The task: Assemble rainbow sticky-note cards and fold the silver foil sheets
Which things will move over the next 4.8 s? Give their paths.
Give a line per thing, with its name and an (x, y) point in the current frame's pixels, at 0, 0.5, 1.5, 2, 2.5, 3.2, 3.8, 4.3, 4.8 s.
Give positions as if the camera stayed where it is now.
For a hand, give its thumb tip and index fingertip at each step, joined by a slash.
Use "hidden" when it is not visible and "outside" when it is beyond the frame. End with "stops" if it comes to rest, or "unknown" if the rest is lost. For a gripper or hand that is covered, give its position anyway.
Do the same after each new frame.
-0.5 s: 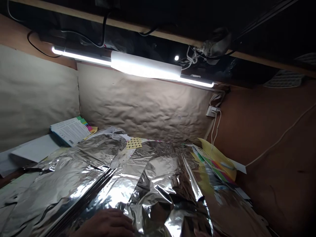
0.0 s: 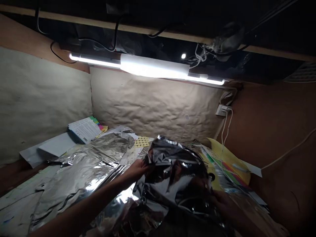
silver foil sheet: (175, 181) (173, 178) (173, 175) (165, 157) (149, 208) (151, 199) (150, 207) (149, 210) (146, 188)
left hand: (155, 168)/(151, 175) (154, 172)/(154, 164) (152, 168)/(149, 155) (142, 155)/(143, 155) outside (130, 209)/(133, 185) (130, 216)/(143, 191) (134, 227)/(147, 202) (131, 182)/(132, 178)
right hand: (203, 190)/(203, 195) (198, 180)/(196, 172) (181, 159)/(186, 157) (186, 161)/(186, 162) outside/(169, 228) (177, 221)/(172, 199) (168, 236)/(162, 225) (174, 233)/(164, 227) (162, 180)/(170, 187)

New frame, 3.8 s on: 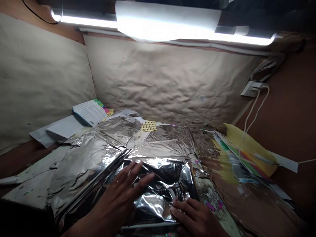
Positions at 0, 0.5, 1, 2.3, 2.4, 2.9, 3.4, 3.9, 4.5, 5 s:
silver foil sheet: (158, 192) (157, 194) (154, 173) (161, 180) (160, 181) (156, 195) (157, 188) (161, 188) (169, 203) (178, 192)
left hand: (138, 198)/(151, 177) (142, 209)/(156, 186) (138, 167)/(140, 162) (153, 185)/(159, 168) (152, 183)/(159, 168) (152, 192)/(162, 175) (145, 214)/(147, 212) (146, 208)/(150, 183) (154, 235)/(169, 207) (164, 194)/(168, 195)
right hand: (178, 222)/(171, 210) (184, 220)/(173, 213) (171, 167)/(180, 173) (168, 205)/(167, 178) (170, 214)/(168, 185) (171, 236)/(158, 224) unknown

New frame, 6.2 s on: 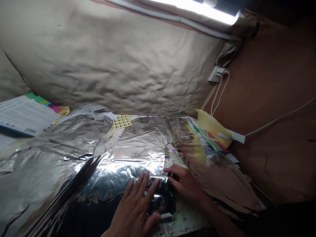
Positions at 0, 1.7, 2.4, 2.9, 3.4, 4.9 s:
silver foil sheet: (159, 196) (155, 174) (146, 173) (146, 173) (146, 173) hidden
white card envelope with rainbow band: hidden hidden (184, 109) (116, 133) (113, 136) (133, 154)
right hand: (169, 177)/(164, 173) (165, 168)/(162, 153) (191, 113)/(189, 109) (149, 127)/(149, 124) (135, 138)/(134, 134) unknown

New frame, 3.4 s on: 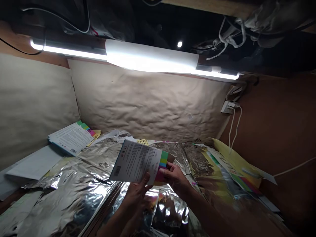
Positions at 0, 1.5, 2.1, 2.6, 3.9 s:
silver foil sheet: (170, 212) hidden (193, 196) (187, 190) hidden
white card envelope with rainbow band: (141, 163) (155, 184) (154, 187) (152, 186) (164, 214)
left hand: (149, 171)/(149, 166) (156, 203)/(158, 168) (161, 202)/(166, 176) (160, 198)/(166, 175) (159, 187)/(159, 175)

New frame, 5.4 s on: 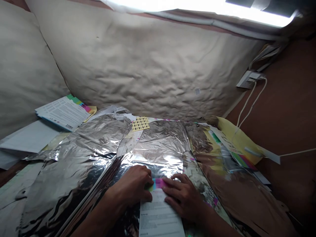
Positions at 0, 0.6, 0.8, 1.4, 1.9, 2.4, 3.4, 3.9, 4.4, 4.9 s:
white card envelope with rainbow band: (160, 209) (162, 210) (158, 203) (145, 193) (165, 192) (147, 195) stops
yellow sticker backing sheet: (239, 137) (239, 137) (239, 137) (239, 137) (239, 137) (240, 134) (242, 108) (159, 167) (157, 167) (160, 168)
left hand: (151, 200)/(151, 192) (157, 179)/(155, 171) (159, 167)/(156, 159) (155, 171)/(151, 176) (163, 177)/(162, 178) (152, 157)/(137, 138) (160, 167)/(161, 156) (154, 160)/(154, 158) (151, 158)/(151, 154) (147, 153)/(149, 156)
right hand: (167, 199)/(161, 189) (169, 193)/(167, 175) (165, 176)/(162, 174) (158, 172)/(152, 169) (170, 178)/(164, 174) (256, 134)/(254, 131) (238, 161)/(231, 151) (176, 197)/(169, 175) (159, 169)/(153, 161) (154, 160)/(149, 157)

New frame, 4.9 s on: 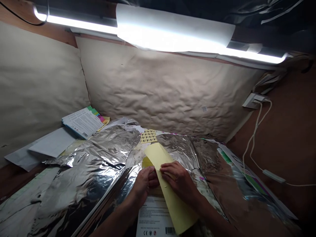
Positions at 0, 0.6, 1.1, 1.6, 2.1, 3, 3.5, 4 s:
white card envelope with rainbow band: (154, 212) (154, 212) (154, 212) (154, 212) (154, 212) (154, 212) (153, 210) (148, 213)
yellow sticker backing sheet: (169, 184) (175, 187) (176, 186) (177, 186) (178, 186) (181, 192) (188, 179) (188, 179)
left hand: (157, 166)/(159, 170) (167, 177)/(162, 180) (168, 177)/(163, 182) (168, 177)/(164, 181) (170, 179)/(165, 183) (171, 201)/(175, 193) (159, 197)/(155, 174) (150, 200)/(153, 186)
right hand: (164, 174)/(159, 171) (169, 179)/(164, 178) (169, 180)/(162, 177) (169, 180)/(163, 176) (170, 182)/(165, 181) (181, 169)/(177, 169) (165, 170)/(165, 173) (162, 178)/(158, 178)

